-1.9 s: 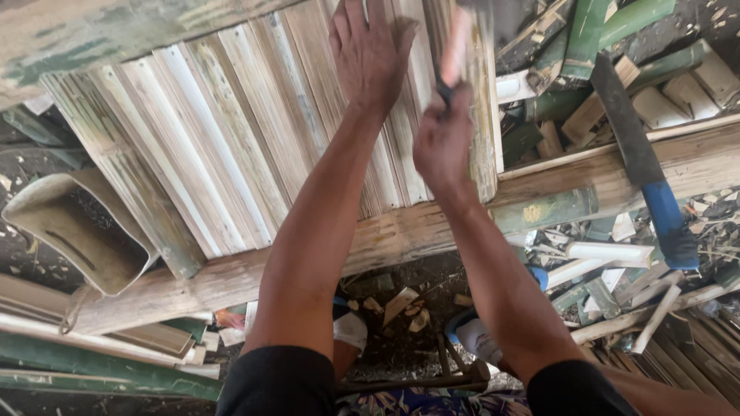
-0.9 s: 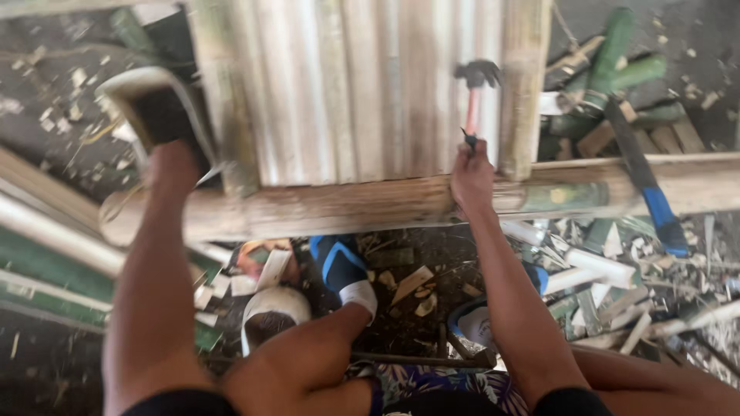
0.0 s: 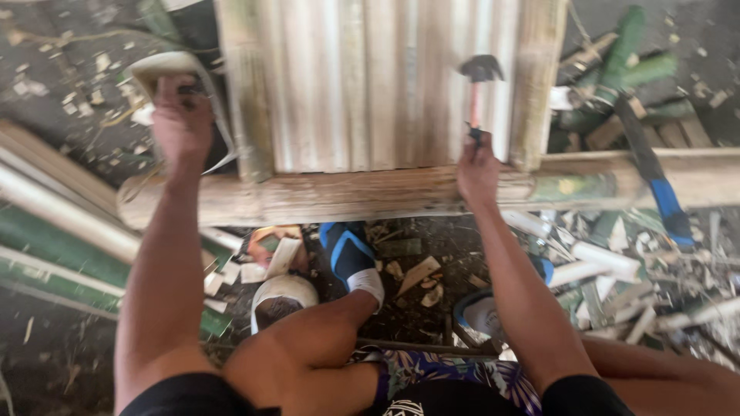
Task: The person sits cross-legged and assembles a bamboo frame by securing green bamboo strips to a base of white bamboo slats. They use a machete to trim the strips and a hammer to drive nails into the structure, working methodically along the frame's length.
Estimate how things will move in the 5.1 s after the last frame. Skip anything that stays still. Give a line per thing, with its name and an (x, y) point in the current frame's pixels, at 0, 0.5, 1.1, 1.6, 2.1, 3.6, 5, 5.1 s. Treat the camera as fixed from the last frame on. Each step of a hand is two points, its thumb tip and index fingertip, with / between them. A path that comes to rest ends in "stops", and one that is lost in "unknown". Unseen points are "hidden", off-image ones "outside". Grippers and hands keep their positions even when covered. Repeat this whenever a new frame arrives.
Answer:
claw hammer with orange and black handle: (476, 109) (562, 126) (572, 135) (570, 132) (561, 126) (557, 130) (544, 116) (534, 99)
left hand: (200, 98)/(198, 88) (511, 68)/(510, 58) (552, 83)/(549, 75) (179, 71)/(183, 71) (212, 132)/(208, 127) (320, 55)/(327, 48) (511, 104)/(501, 36) (510, 105)/(498, 37)
right hand: (469, 139)/(470, 138) (565, 153)/(561, 155) (574, 155)/(561, 160) (556, 157)/(549, 165) (546, 155)/(549, 160) (550, 153)/(549, 155) (551, 153)/(553, 147) (540, 128)/(548, 124)

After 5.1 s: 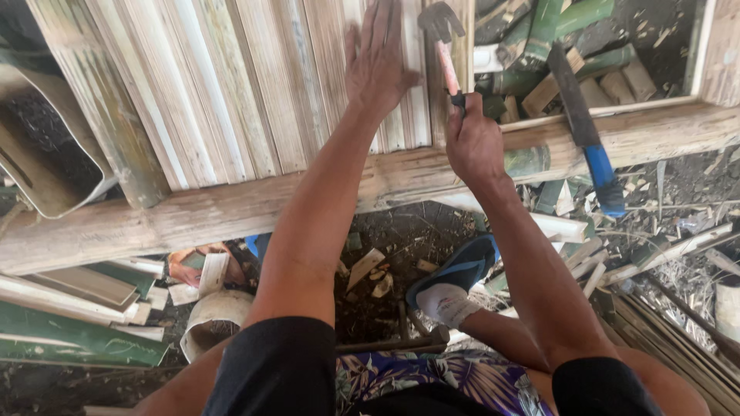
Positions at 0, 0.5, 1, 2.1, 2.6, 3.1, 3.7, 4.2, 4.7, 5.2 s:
claw hammer with orange and black handle: (449, 72) (473, 76) (367, 117) (392, 220) (375, 228) (410, 233) stops
machete with blue handle: (585, 129) (585, 129) (585, 129) (585, 129) (585, 129) (585, 129) (608, 144) (567, 187) (601, 203) (583, 190)
green bamboo strip: hidden hidden hidden outside outside (180, 136) (304, 133) (494, 213) (478, 221) (471, 224)
left hand: (423, 83)/(394, 4) (420, 83)/(391, 4) (218, 159)/(204, 124) (101, 382)/(57, 408) outside (131, 50)/(102, 37) (292, 86)/(252, 73) (496, 226)/(483, 210) (464, 242)/(457, 225) (451, 249)/(457, 219)
right hand: (455, 108)/(462, 102) (471, 120)/(473, 115) (373, 188)/(381, 170) (382, 263)/(381, 244) (349, 259)/(348, 246) (442, 188)/(443, 175) (602, 180)/(629, 165) (548, 231)/(557, 228) (566, 249)/(600, 235) (558, 228)/(587, 216)

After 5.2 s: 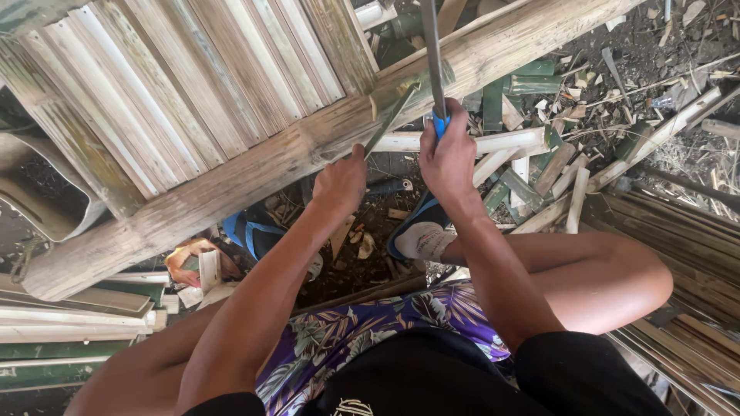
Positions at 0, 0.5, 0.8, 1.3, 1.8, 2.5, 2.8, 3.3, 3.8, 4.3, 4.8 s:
machete with blue handle: (437, 81) (433, 89) (443, 73) (426, 76) (310, 106) (313, 89) (311, 86) (356, 99) (406, 107) stops
green bamboo strip: (368, 150) (270, 150) (218, 117) (261, 140) (181, 127) (173, 108) (181, 110) (187, 111) (192, 113) (194, 113) (199, 113)
left hand: (355, 178)/(354, 150) (330, 129)/(332, 107) (313, 108)/(347, 81) (296, 103)/(298, 71) (147, 114)/(139, 102) (145, 117)/(143, 84) (191, 132)/(187, 93) (201, 132)/(184, 92) (196, 124)/(178, 99) (188, 118)/(170, 93) (195, 117)/(170, 83)
right hand: (428, 126)/(449, 105) (431, 137)/(443, 130) (443, 124)/(456, 113) (425, 132)/(440, 126) (301, 168)/(309, 152) (282, 155)/(288, 135) (281, 148)/(288, 128) (342, 121)/(345, 110) (381, 98)/(371, 88) stops

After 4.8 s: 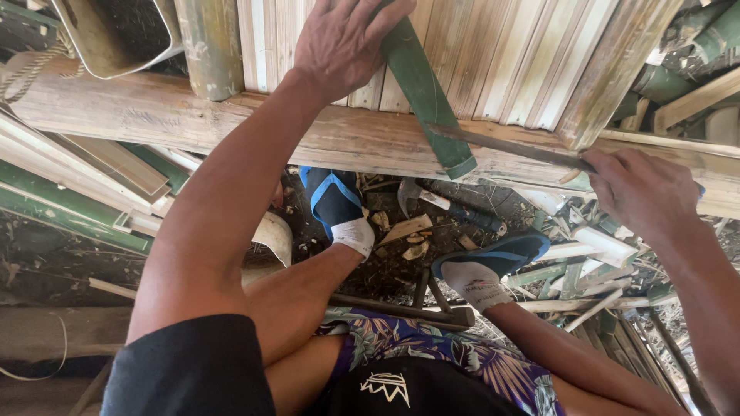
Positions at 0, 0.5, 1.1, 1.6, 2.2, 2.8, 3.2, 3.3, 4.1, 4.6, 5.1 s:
machete with blue handle: (555, 158) (565, 167) (558, 171) (565, 164) (564, 153) (615, 158) (709, 205) (676, 221) (643, 182) (649, 202) (637, 177)
green bamboo strip: (402, 52) (417, 48) (412, 44) (411, 47) (412, 50) (419, 44) (447, 109) (510, 208) (570, 279) (588, 285) (576, 282)
left hand: (388, 47)/outside (397, 35)/(430, 5) (380, 24)/(411, 5) (386, 35)/(405, 14) (390, 39)/(408, 14) (392, 34)/(412, 8) (463, 143)/(498, 94) (509, 210)/(529, 166) (558, 259)/(552, 230) (568, 266)/(560, 238) (577, 257)/(567, 217)
right hand: (595, 175)/(591, 158) (603, 191)/(599, 170) (594, 190)/(590, 174) (601, 184)/(598, 166) (595, 172)/(592, 158) (674, 185)/(670, 181) (687, 270)/(729, 262) (649, 276)/(678, 275) (612, 237)/(636, 235) (623, 248)/(659, 243) (599, 236)/(623, 235)

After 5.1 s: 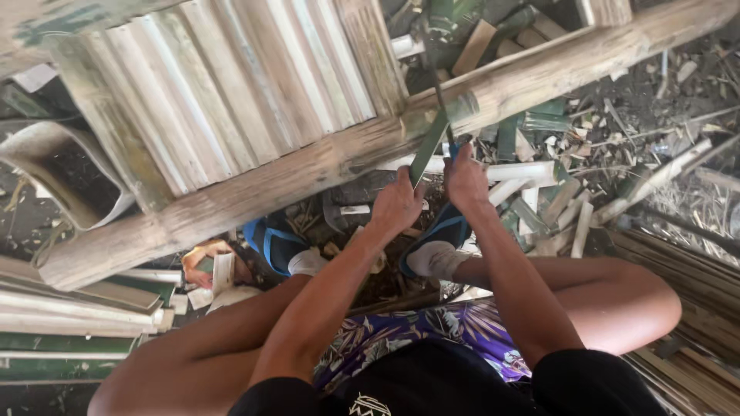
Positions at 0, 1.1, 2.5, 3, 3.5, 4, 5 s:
claw hammer with orange and black handle: (363, 209) (363, 209) (365, 214) (203, 89) (132, 55) (143, 41) (140, 47)
machete with blue handle: (443, 110) (426, 74) stops
green bamboo strip: (407, 191) (155, 98) (142, 94) (180, 82) (194, 90) (207, 89) (231, 86)
left hand: (423, 180)/(402, 160) (82, 155)/(84, 133) (1, 140)/outside (48, 33)/(49, 44) (55, 35)/(47, 43) unknown
right hand: (447, 161)/(465, 151) (266, 151)/(255, 119) (354, 221)/(350, 204) (172, 116)/(162, 91) (110, 75)/(101, 52) (116, 68)/(110, 51) (117, 78)/(112, 58)

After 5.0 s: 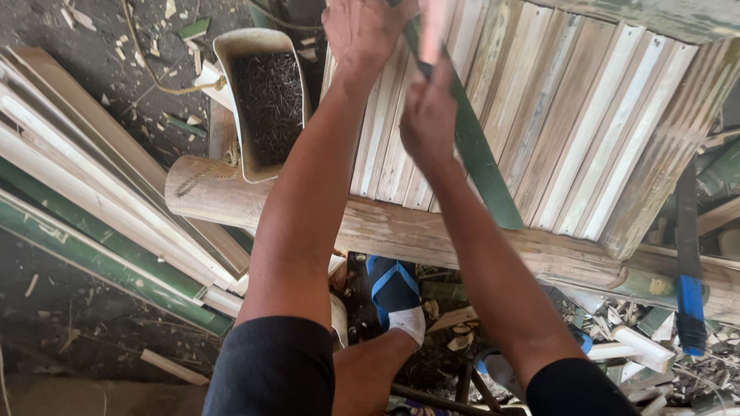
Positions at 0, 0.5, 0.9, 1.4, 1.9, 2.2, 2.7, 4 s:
claw hammer with orange and black handle: (431, 32) (481, 60) (570, 209) (572, 242) (574, 318) (577, 330) (582, 312) (565, 305)
green bamboo strip: (457, 106) (433, 94) (433, 94) (433, 94) (433, 94) (431, 101) (438, 116) (447, 128)
left hand: (416, 8)/outside (384, 44)/outside (273, 132)/(273, 129) (275, 129)/(273, 129) (491, 210)/(496, 206) (505, 233)/(504, 224) (505, 235)/(505, 227) (483, 217)/(499, 212)
right hand: (425, 79)/(435, 55) (461, 109)/(468, 94) (531, 232)/(546, 229) (528, 256)/(543, 256) (540, 325)/(551, 321) (552, 336)/(558, 333) (557, 320)/(580, 283) (552, 310)/(571, 276)

